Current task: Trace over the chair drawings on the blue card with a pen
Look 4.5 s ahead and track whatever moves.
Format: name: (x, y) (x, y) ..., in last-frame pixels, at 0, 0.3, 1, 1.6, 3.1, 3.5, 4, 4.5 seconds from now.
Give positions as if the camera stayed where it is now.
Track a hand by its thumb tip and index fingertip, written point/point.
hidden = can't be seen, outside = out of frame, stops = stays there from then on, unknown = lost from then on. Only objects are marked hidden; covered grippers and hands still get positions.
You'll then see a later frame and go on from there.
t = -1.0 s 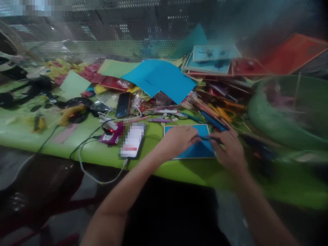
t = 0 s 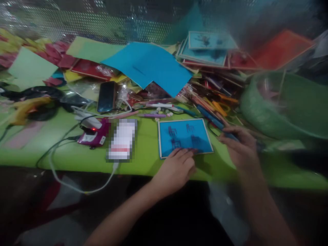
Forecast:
blue pen: (233, 137) (224, 137) (218, 139) (216, 140) stops
right hand: (221, 138)/(226, 131) (224, 132)/(224, 136) (209, 137)/(213, 138) (207, 139)/(210, 140) stops

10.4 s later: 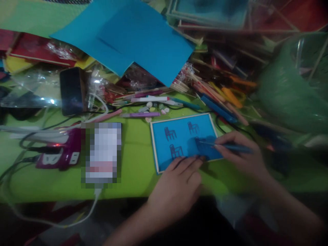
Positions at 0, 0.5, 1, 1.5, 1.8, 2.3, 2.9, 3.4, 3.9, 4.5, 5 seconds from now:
right hand: (215, 145)/(217, 146) (215, 146)/(217, 146) (216, 147)/(218, 147) (216, 147)/(217, 147) (220, 143)/(224, 144) (218, 144)/(220, 146) (216, 145)/(219, 146) (216, 144)/(218, 145) (217, 144)/(219, 146) (219, 143)/(221, 144) (219, 142)/(221, 144)

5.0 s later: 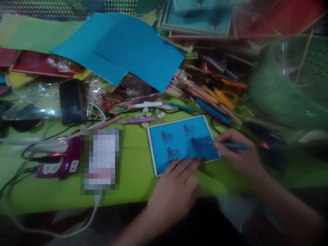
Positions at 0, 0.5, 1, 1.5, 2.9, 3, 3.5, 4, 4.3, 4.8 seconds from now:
blue pen: (224, 145) (238, 138) (240, 137) (241, 141) (218, 143) (218, 143) (218, 143) (219, 142) stops
translucent pen cap: hidden hidden (151, 154) hidden (146, 149) stops
left hand: (197, 183)/(198, 181) (197, 184)/(198, 186) (153, 156)/(156, 151) (157, 166)/(163, 157) (161, 172)/(166, 166) stops
right hand: (214, 143)/(216, 145) (225, 134)/(227, 135) (233, 135)/(231, 131) (234, 138)/(233, 136) (205, 142)/(211, 143) (206, 142)/(211, 144) (206, 143)/(212, 144) (206, 142)/(211, 143) (205, 143)/(211, 143) (208, 141)/(213, 142)

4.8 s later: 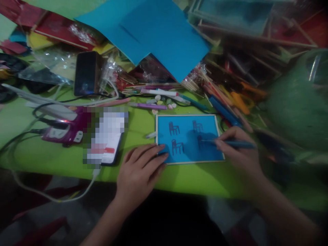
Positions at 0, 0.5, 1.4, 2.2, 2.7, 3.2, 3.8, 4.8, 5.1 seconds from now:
blue pen: (229, 143) (229, 143) (207, 149) (207, 150) (207, 150) (207, 149) (206, 149) (202, 152) (203, 151)
right hand: (215, 141)/(220, 143) (215, 141)/(221, 143) (196, 146)/(203, 148) (196, 148)/(202, 150) (198, 148)/(203, 149) (198, 147)/(202, 149) (197, 147)/(202, 148) (193, 150)/(197, 150) (194, 149)/(198, 150)

